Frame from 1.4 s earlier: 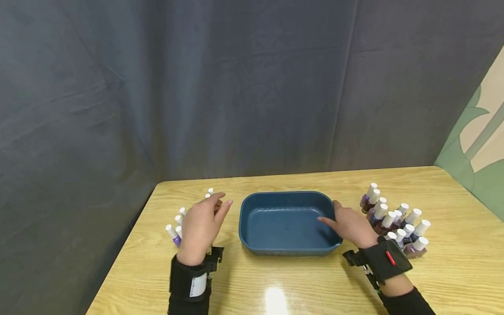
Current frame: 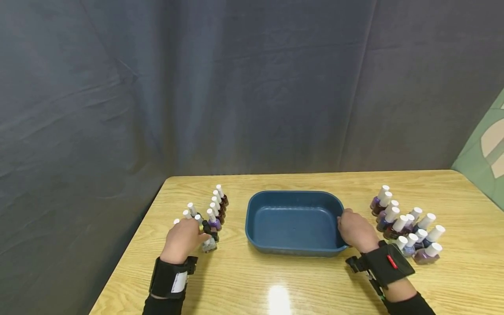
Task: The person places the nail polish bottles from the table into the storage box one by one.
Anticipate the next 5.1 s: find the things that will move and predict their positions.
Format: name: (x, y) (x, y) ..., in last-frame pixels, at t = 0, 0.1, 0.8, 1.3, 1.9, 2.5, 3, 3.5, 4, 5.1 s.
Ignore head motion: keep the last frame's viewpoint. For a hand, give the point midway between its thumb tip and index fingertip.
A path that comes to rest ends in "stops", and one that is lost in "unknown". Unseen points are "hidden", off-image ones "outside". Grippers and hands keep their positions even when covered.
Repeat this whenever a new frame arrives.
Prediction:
silver nail polish bottle with white cap: (209, 244) (209, 244) (211, 241) (237, 216) (260, 228) (259, 233) stops
left hand: (209, 240) (209, 240) (209, 238) (238, 215) (265, 224) (265, 229) (263, 233) (267, 229) (214, 226) (214, 234)

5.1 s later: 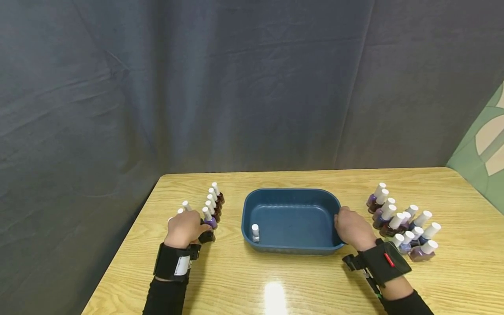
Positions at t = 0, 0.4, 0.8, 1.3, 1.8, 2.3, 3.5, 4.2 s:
black nail polish bottle with black cap: (206, 235) (209, 235) (220, 223) (231, 209) (256, 213) (265, 226) (263, 235) (263, 235)
left hand: (210, 233) (210, 233) (216, 222) (231, 207) (260, 208) (272, 224) (267, 233) (252, 216)

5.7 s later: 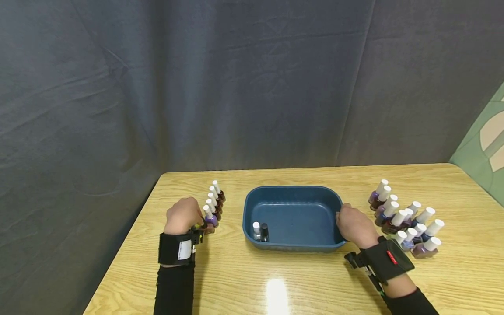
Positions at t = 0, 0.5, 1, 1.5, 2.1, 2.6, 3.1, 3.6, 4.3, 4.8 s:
rose brown nail polish bottle with black cap: (207, 229) (207, 229) (211, 223) (247, 198) (279, 224) (275, 231) (272, 232) stops
left hand: (205, 224) (204, 223) (211, 219) (248, 196) (284, 216) (281, 223) (279, 226) (279, 230) (250, 209) (197, 207)

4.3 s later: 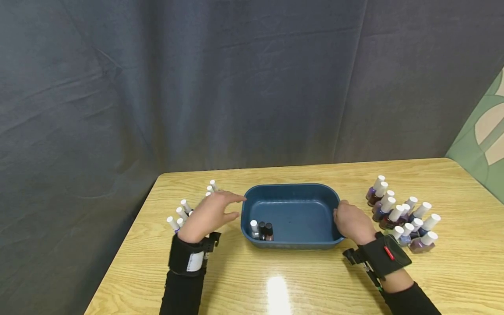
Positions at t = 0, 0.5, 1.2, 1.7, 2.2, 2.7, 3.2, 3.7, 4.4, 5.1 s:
purple nail polish bottle with white cap: (173, 224) (173, 224) (173, 224) (177, 228) (161, 221) (185, 206) (250, 205) (282, 215) (281, 224) (278, 228)
left hand: (248, 208) (195, 207) (175, 219) (179, 223) (165, 215) (188, 197) (257, 198) (288, 209) (291, 219) (288, 223)

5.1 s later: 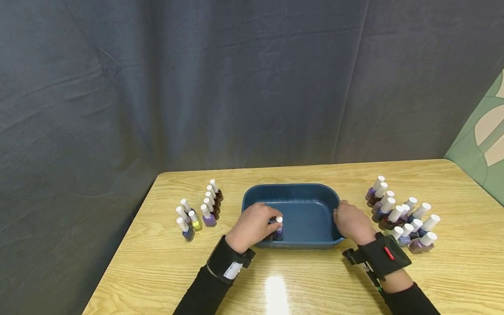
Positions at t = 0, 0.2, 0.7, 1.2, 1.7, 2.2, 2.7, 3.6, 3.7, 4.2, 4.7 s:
dark blue nail polish bottle with white cap: (185, 229) (185, 229) (185, 229) (185, 229) (185, 229) (187, 231) (202, 226) (254, 204) (254, 205) (255, 213) (255, 214)
left hand: (288, 223) (288, 223) (268, 207) (188, 205) (182, 223) (186, 225) (201, 220) (257, 194) (258, 197) (259, 206) (262, 209)

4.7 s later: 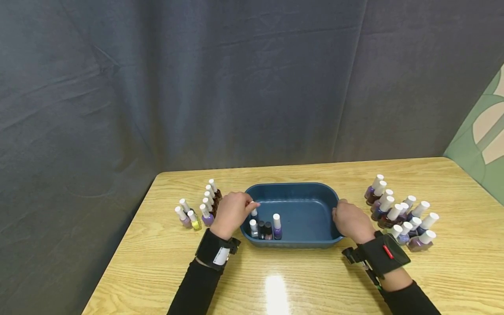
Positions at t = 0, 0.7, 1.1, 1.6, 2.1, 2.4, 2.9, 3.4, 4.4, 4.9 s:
mauve nail polish bottle with white cap: (184, 218) (184, 218) (184, 218) (184, 218) (184, 217) (183, 217) (175, 201) (244, 195) (262, 210) (263, 212)
left hand: (261, 209) (252, 199) (200, 191) (183, 211) (184, 218) (180, 217) (177, 197) (246, 190) (270, 204) (270, 207)

